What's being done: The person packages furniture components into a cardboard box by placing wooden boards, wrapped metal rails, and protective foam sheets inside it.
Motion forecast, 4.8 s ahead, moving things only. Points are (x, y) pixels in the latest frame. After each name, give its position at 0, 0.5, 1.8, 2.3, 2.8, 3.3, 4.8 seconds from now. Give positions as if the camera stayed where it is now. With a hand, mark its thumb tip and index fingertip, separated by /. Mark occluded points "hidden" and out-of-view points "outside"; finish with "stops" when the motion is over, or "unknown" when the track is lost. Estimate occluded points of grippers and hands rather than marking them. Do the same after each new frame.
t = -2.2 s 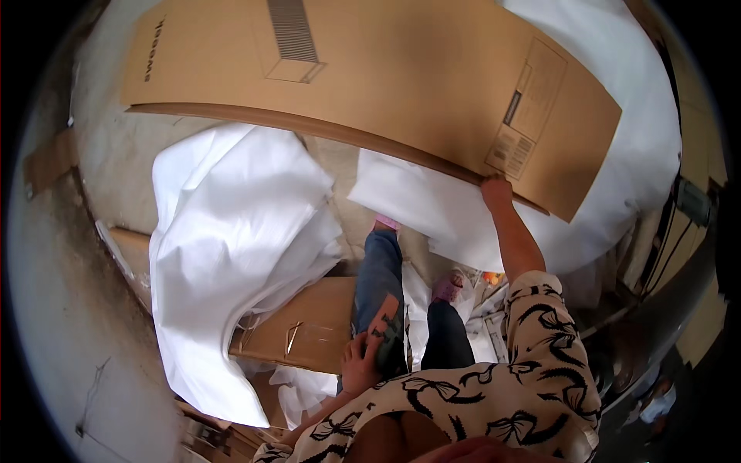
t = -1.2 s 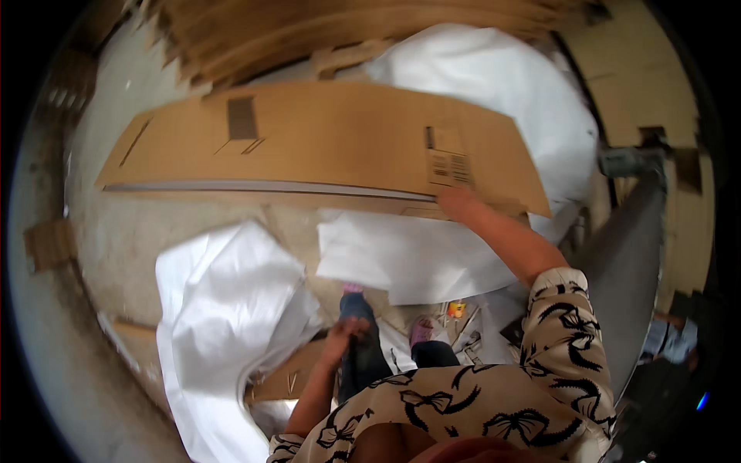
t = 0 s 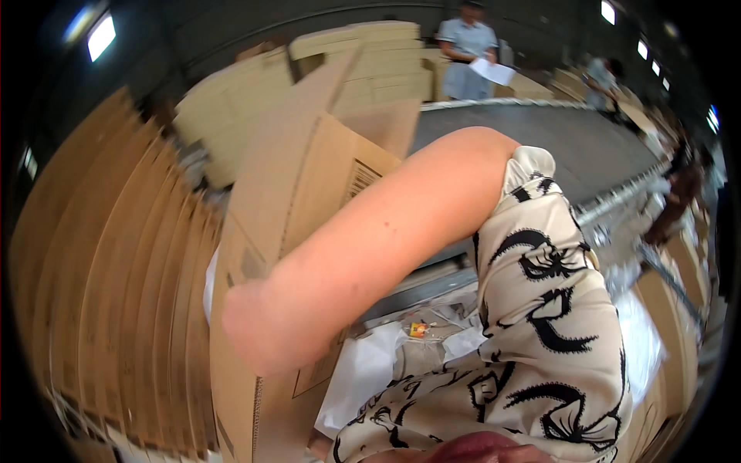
long cardboard box with white lining: (284, 231) (436, 205) (485, 207) (490, 204) (493, 185) (477, 213) (453, 237)
left hand: (252, 406)/(252, 388) (327, 295)/(340, 277) (428, 285)/(417, 281) (440, 270)/(434, 268) (431, 89)/(431, 65) (410, 129)/(396, 117) (365, 305)/(344, 325)
right hand: (311, 344)/(296, 337) (540, 196)/(531, 190) (622, 226)/(616, 237) (638, 207)/(634, 205) (562, 185)/(558, 184) (532, 247)/(532, 243) (557, 317)/(553, 322)

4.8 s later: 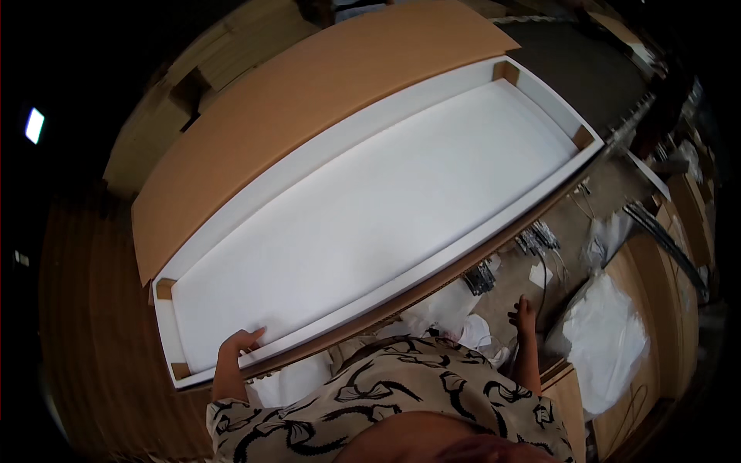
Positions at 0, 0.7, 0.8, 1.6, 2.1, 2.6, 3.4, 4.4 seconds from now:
long cardboard box with white lining: (359, 220) (446, 197) stops
large wooden board: hidden outside outside outside outside outside (451, 437) (470, 457)
crumpled translucent foam wrap: hidden (464, 435) (464, 435) (464, 435) (431, 433) (373, 444) (364, 440) (364, 440)
left hand: (263, 329)/(256, 348) (419, 252)/(425, 247) (453, 322)/(462, 317) (411, 405)/(412, 398) (445, 389)/(444, 385) (470, 387)/(476, 377) (461, 399)/(473, 391) (514, 421)/(513, 399)
right hand: (521, 299)/(521, 299) (373, 442)/(374, 447) (369, 448)/(366, 451) (468, 420)/(473, 420) (412, 436)/(418, 439) (383, 444)/(378, 443) (405, 439)/(399, 432) outside

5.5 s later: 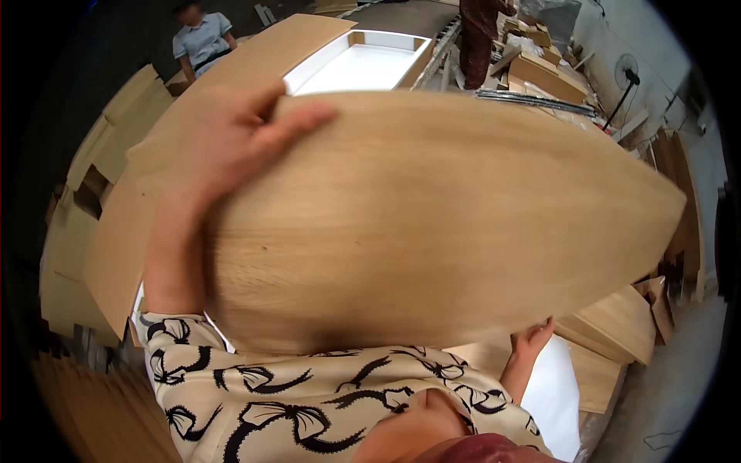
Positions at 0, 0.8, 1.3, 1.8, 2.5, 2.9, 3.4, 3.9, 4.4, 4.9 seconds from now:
large wooden board: (405, 220) (273, 210) (262, 192) (272, 178) (282, 176) (281, 175) (291, 195) (289, 238) (241, 239) (241, 239)
left hand: (327, 117)/(271, 128) (187, 274)/(189, 297) (184, 267)/(185, 284) (173, 260)/(171, 281) (175, 254)/(173, 274) (173, 248)/(172, 268) (181, 244)/(178, 255) (153, 273)/(157, 277) (243, 381)/(234, 377) (252, 374)/(246, 376)
right hand: (553, 313)/(543, 301) (393, 151)/(384, 153) (372, 149)/(366, 152) (345, 147)/(340, 151) (340, 145)/(338, 147) (332, 143)/(332, 144) (360, 154)/(359, 163) (377, 140)/(376, 151) (225, 285)/(218, 287) (251, 361)/(234, 366)

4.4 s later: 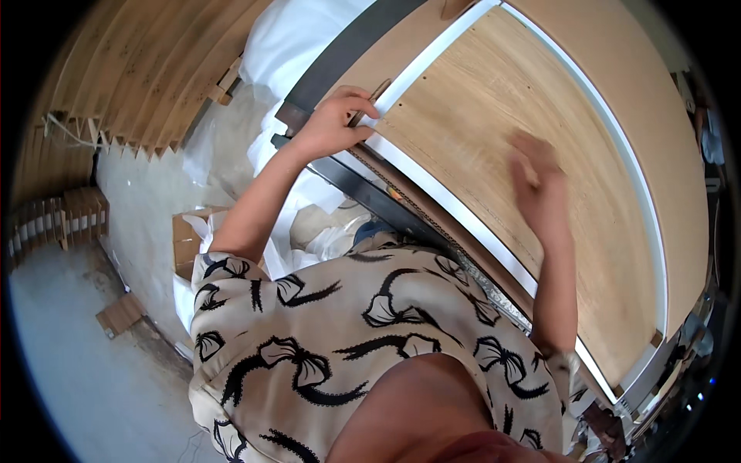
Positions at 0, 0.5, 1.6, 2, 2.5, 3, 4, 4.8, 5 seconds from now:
long cardboard box with white lining: (533, 174) (533, 174) (533, 174) (533, 174) (533, 174) (533, 174) (594, 255) (535, 442) (535, 442)
left hand: (370, 130)/(375, 115) (380, 145)/(376, 131) (399, 164)/(404, 156) (494, 29)/(497, 25) (515, 36)/(514, 30) (513, 34)/(508, 29) (524, 139)/(535, 109) (520, 353)/(525, 350) (512, 354)/(519, 353)
right hand: (519, 163)/(518, 147) (399, 156)/(393, 124) (431, 172)/(427, 149) (427, 154)/(435, 141) (446, 128)/(457, 119) (519, 139)/(524, 123) (527, 358)/(538, 361) (363, 355)/(362, 354) (357, 356)/(356, 353)

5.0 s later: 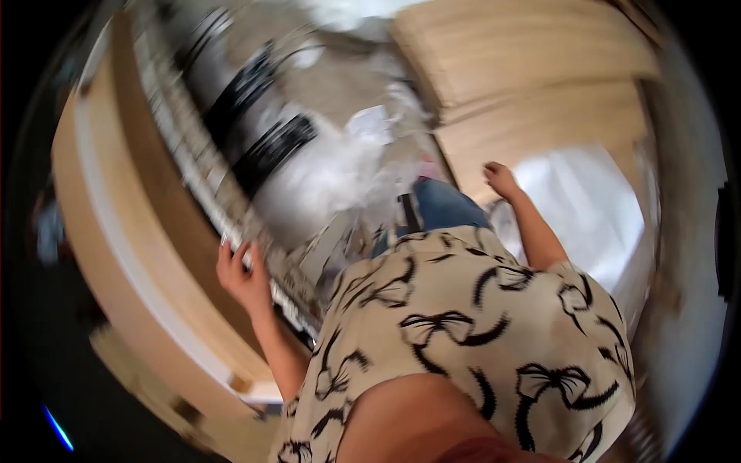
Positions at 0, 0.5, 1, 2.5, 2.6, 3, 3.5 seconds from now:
stack of white foam sheets: (573, 214) (573, 214) (573, 214) (614, 305) (608, 301) (564, 246) (565, 254)
left hand: (257, 249)/(248, 247) (361, 235)/(357, 227) (406, 262)/(400, 253) unknown
right hand: (483, 171)/(483, 167) (494, 288)/(495, 287) (553, 252)/(546, 253) unknown

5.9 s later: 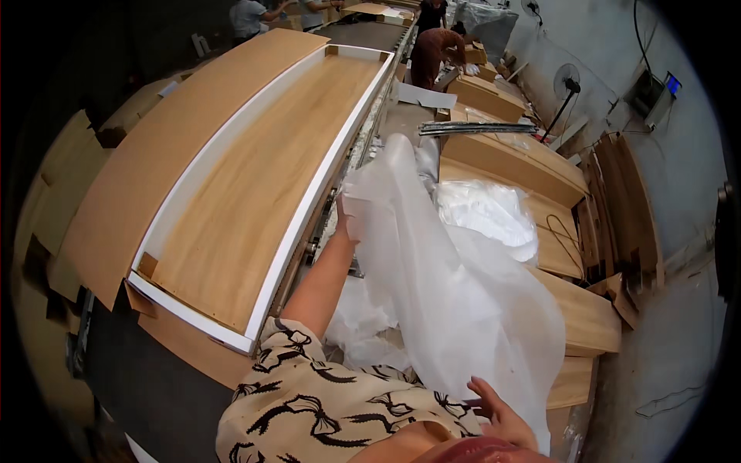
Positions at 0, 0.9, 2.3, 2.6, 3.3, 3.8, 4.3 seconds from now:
thin translucent foam sheet: (452, 289) (449, 293) (459, 132) (406, 107) (328, 85) (307, 161) (334, 102)
left hand: (360, 191)/(367, 183) (403, 299)/(403, 267) (304, 106)/(283, 103) (238, 153)/(224, 149) (175, 136)/(158, 159) (168, 190)/(156, 209) (172, 225)/(162, 236)
right hand: (484, 417)/(483, 377) (497, 301)/(494, 302) (549, 135)/(545, 123) (500, 90)/(492, 82) (356, 17)/(356, 9) (390, 103)/(391, 95) (415, 68)/(413, 70)

